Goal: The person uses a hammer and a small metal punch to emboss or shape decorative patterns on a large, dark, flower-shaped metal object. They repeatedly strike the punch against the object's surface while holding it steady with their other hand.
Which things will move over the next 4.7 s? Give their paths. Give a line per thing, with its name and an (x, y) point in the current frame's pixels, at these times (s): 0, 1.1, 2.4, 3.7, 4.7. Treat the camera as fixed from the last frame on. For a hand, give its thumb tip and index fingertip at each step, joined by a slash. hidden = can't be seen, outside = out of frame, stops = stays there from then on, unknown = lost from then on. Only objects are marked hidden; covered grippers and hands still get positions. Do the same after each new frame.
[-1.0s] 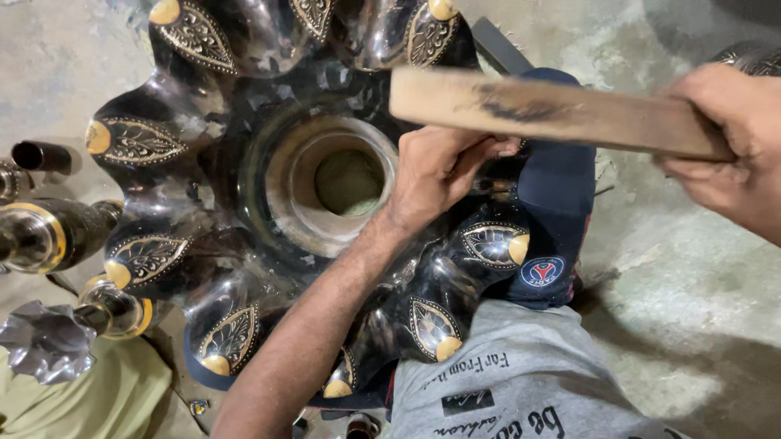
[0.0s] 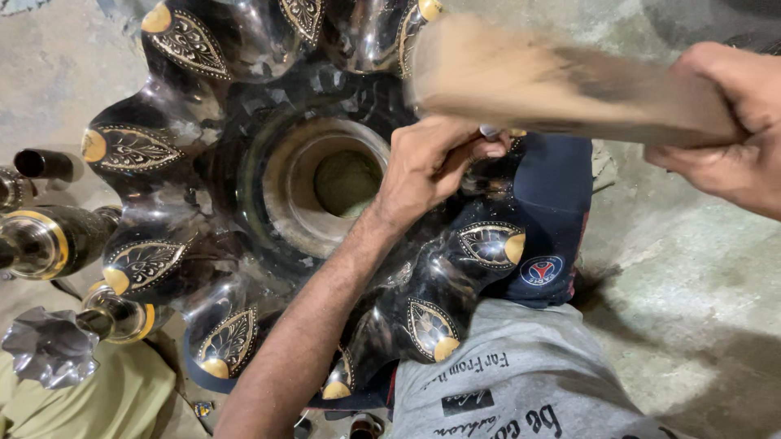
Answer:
wooden striking stick: (580, 88) (555, 82) (582, 114) (686, 26) (557, 90)
small metal punch: (491, 132) (490, 132) hidden (506, 111) (501, 127)
left hand: (488, 145)/(499, 129) (496, 154)/(498, 120) (481, 154)/(492, 136) (496, 145)/(503, 107) (504, 144)/(507, 109)
right hand: (652, 141)/(656, 105) (636, 135)/(651, 106) (669, 139)/(658, 119) (644, 116)/(642, 102) (641, 103)/(648, 93)

